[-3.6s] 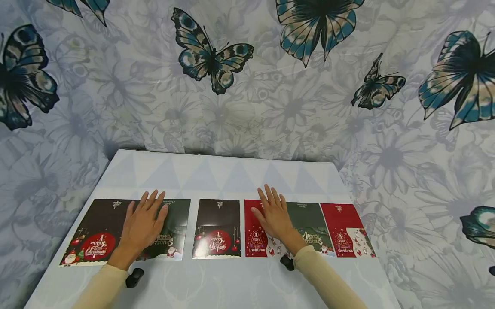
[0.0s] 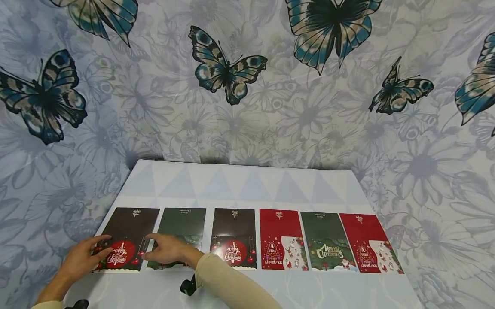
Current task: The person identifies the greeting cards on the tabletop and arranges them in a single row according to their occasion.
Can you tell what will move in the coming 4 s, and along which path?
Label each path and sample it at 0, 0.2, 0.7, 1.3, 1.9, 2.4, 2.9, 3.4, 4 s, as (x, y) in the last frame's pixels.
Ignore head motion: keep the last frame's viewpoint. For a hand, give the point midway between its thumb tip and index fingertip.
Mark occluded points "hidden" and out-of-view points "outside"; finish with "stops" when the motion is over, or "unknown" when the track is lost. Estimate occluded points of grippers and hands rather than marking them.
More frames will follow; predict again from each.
dark brown Christmas card with red bauble: (128, 239) (128, 238) (127, 237) (130, 225) (141, 202) (151, 192) (162, 190) (165, 187) (161, 183)
left hand: (108, 244) (105, 245) (103, 245) (101, 237) (116, 218) (128, 210) (140, 206) (145, 203) (139, 202)
right hand: (141, 249) (140, 250) (138, 250) (143, 241) (156, 221) (167, 211) (176, 206) stops

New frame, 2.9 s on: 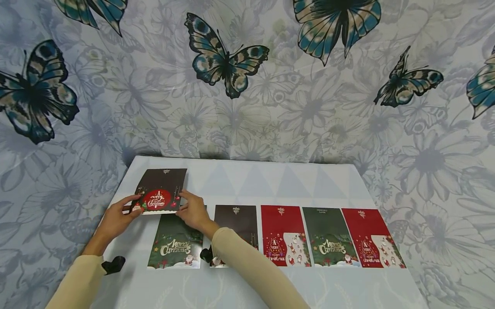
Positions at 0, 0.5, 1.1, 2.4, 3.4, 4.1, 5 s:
dark brown Christmas card with red bauble: (160, 189) (164, 186) (160, 182) stops
left hand: (138, 204) (144, 202) (137, 201) (128, 202) (129, 203) (166, 199) (203, 218)
right hand: (176, 204) (179, 201) (175, 201) (173, 202) (178, 205) (197, 204) (242, 223)

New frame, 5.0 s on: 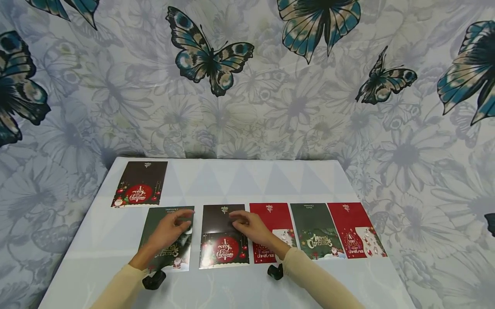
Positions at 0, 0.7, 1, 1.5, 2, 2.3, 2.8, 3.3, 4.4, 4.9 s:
dark brown Christmas card with red bauble: (224, 234) (224, 234) (224, 234) (224, 234) (221, 235) (221, 235) (220, 234) (221, 235) (218, 218) (209, 208)
left hand: (190, 219) (197, 229) (196, 230) (196, 230) (197, 231) (199, 231) (199, 231) (200, 232) (194, 220) (185, 211)
right hand: (230, 222) (245, 226) (247, 224) (245, 225) (242, 227) (242, 228) (241, 228) (240, 231) (240, 211) (230, 213)

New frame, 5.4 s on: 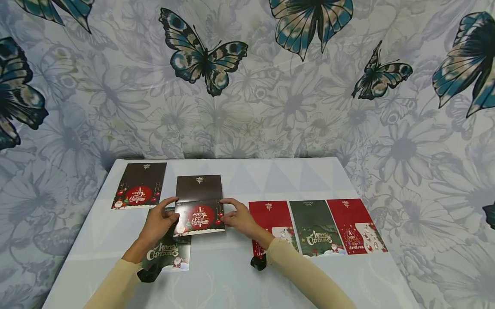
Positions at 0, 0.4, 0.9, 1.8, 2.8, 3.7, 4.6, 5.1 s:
dark brown Christmas card with red bauble: (200, 203) (196, 194) (194, 190) (188, 188) (183, 188) (182, 185) stops
left hand: (176, 208) (174, 208) (171, 209) (164, 208) (160, 204) (156, 201) stops
right hand: (219, 211) (216, 204) (213, 199) (204, 202) (199, 204) stops

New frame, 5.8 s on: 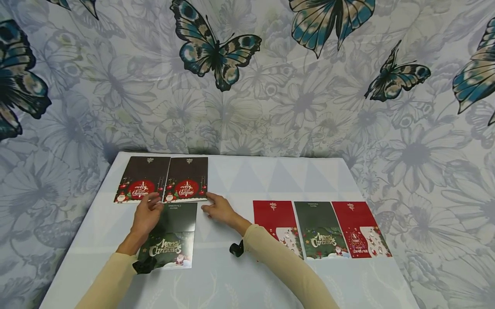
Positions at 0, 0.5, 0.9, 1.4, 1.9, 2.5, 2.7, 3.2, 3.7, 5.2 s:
left hand: (155, 201) (156, 201) (160, 199) (175, 198) (188, 202) (206, 208) (214, 213) (229, 219) (240, 225) (256, 231)
right hand: (202, 200) (203, 201) (205, 203) (215, 200) (236, 201) (265, 208) (274, 211) (285, 222) (294, 225) (298, 228)

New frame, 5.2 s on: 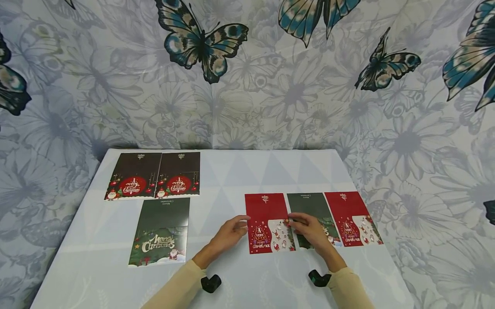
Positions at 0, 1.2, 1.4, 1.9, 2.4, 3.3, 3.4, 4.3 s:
red Christmas card: (268, 221) (266, 222) (265, 222) (263, 220) (262, 217) (254, 207) (254, 206) (250, 198)
left hand: (248, 225) (244, 227) (242, 227) (241, 227) (239, 225) (233, 219) (232, 219) (227, 215)
right hand: (291, 221) (288, 224) (287, 224) (285, 224) (283, 222) (274, 215) (274, 214) (269, 209)

